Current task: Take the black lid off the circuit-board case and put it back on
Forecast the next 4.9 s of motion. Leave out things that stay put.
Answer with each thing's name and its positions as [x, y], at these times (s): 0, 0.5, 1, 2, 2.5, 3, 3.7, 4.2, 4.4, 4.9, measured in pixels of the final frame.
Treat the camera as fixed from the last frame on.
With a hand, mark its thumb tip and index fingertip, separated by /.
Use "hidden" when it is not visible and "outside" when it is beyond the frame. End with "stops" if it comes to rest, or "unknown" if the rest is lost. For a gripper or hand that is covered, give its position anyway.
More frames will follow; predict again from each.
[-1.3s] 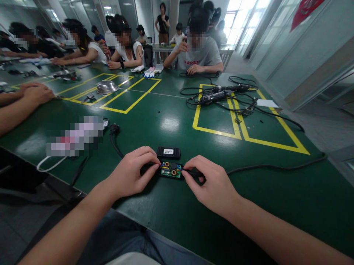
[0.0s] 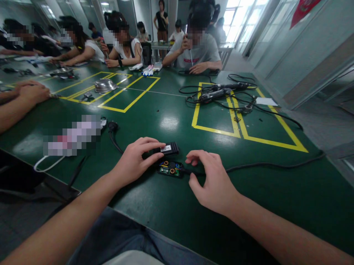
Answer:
black plastic lid with white label: [167, 149] [171, 167] [171, 166] [169, 148] [169, 148] [169, 148] [162, 145] [171, 166] stops
left hand: [162, 153]/[166, 146] [164, 171]/[173, 165] [164, 170]/[173, 163] [159, 164]/[158, 168] [158, 163]/[159, 167] [158, 162]/[161, 166] [158, 150]/[160, 142] [164, 170]/[173, 163] [165, 171]/[173, 163] [165, 171]/[171, 158]
right hand: [193, 175]/[186, 162] [180, 174]/[179, 165] [180, 174]/[178, 165] [184, 170]/[182, 172] [185, 169]/[183, 173] [184, 168]/[184, 175] [189, 172]/[184, 165] [179, 174]/[178, 165] stops

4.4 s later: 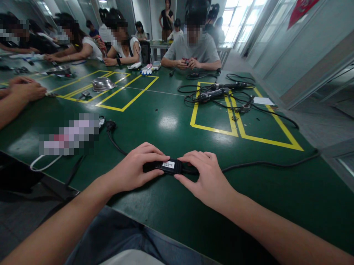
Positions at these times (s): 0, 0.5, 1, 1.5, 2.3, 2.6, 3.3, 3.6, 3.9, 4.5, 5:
black plastic lid with white label: [169, 165] [169, 164] [166, 150] [166, 149] [166, 149] [166, 149] [169, 157] [169, 164] stops
left hand: [163, 170]/[172, 162] [163, 170]/[170, 157] [157, 152]/[160, 153] [158, 164]/[157, 166] [156, 160]/[157, 165] [156, 157]/[163, 156] [160, 160]/[166, 152] [161, 166]/[169, 163] [163, 169]/[169, 163] [163, 170]/[173, 165] [241, 238]/[235, 235]
right hand: [178, 173]/[176, 164] [178, 172]/[176, 164] [184, 171]/[181, 171] [183, 170]/[180, 170] [183, 167]/[182, 174] [183, 167]/[181, 173] [189, 174]/[182, 154] [180, 174]/[176, 162] stops

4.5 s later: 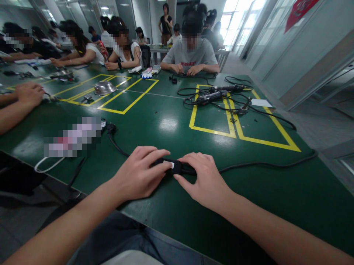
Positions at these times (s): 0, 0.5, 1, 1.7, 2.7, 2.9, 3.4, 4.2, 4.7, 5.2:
black plastic lid with white label: [169, 165] [168, 165] [168, 165] [168, 165] [168, 165] [169, 165] [170, 158] [166, 152] stops
left hand: [163, 171]/[173, 166] [239, 238]/[234, 235] [229, 228]/[220, 222] [223, 226]/[220, 220] [167, 169]/[171, 162] [163, 170]/[169, 160] [165, 165]/[168, 156] [158, 166]/[157, 167] [155, 162]/[153, 166] [156, 163]/[154, 167]
right hand: [178, 173]/[177, 166] [178, 174]/[176, 164] [176, 174]/[176, 164] [175, 174]/[175, 164] [177, 173]/[176, 166] [177, 173]/[176, 166] [177, 174]/[178, 157] [182, 170]/[181, 172] [184, 168]/[183, 175] [183, 168]/[184, 176]

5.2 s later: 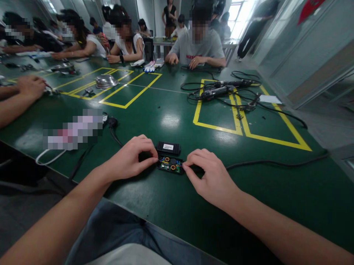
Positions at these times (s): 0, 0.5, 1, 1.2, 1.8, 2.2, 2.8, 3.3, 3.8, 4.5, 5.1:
black plastic lid with white label: [169, 147] [168, 146] [171, 155] [172, 162] stops
left hand: [158, 159]/[156, 163] [161, 151]/[166, 146] [163, 159]/[167, 150] [164, 165]/[170, 158] [163, 167]/[169, 157] [163, 168]/[168, 158] [164, 168]/[167, 157] [162, 169]/[169, 156] [165, 169]/[166, 157] [161, 169]/[164, 156] [161, 168]/[169, 152]
right hand: [186, 165]/[187, 173] [194, 171]/[188, 168] [190, 156]/[191, 165] [192, 155]/[192, 167] [179, 170]/[178, 161] [178, 170]/[177, 162] [177, 172]/[178, 162] [177, 177]/[177, 159] [178, 171]/[177, 161] [180, 171]/[178, 163] [178, 172]/[175, 160]

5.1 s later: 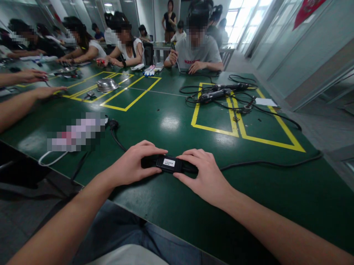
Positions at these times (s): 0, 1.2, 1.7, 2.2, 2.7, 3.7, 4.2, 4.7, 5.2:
black plastic lid with white label: [169, 163] [166, 148] [166, 148] [166, 148] [166, 148] [169, 162] stops
left hand: [160, 169]/[168, 153] [155, 160]/[156, 160] [156, 162]/[157, 164] [155, 159]/[156, 164] [157, 159]/[157, 164] [164, 167]/[172, 162] stops
right hand: [177, 172]/[174, 161] [184, 169]/[183, 170] [184, 167]/[182, 169] [185, 166]/[183, 171] [185, 164]/[184, 171] [188, 172]/[181, 160] [182, 170]/[180, 163] stops

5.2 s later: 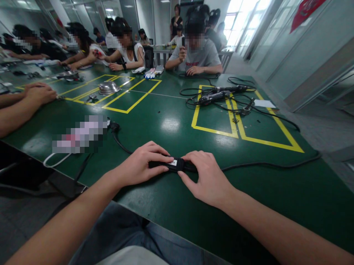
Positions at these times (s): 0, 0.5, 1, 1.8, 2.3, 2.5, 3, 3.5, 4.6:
black plastic lid with white label: [171, 163] [171, 163] [166, 150] [167, 152] [167, 152] [167, 152] [167, 152] [167, 150] [173, 166]
left hand: [168, 169]/[175, 164] [168, 168]/[174, 163] [161, 152]/[165, 148] [160, 164]/[161, 167] [157, 163]/[158, 165] [156, 163]/[156, 167] [156, 163]/[155, 169] [161, 153]/[167, 148] [166, 171]/[173, 165]
right hand: [181, 171]/[180, 165] [181, 172]/[178, 156] [185, 169]/[185, 165] [185, 170]/[183, 171] [187, 166]/[185, 170] [187, 167]/[188, 174] [187, 166]/[186, 173] [188, 167]/[189, 173] [181, 173]/[180, 166]

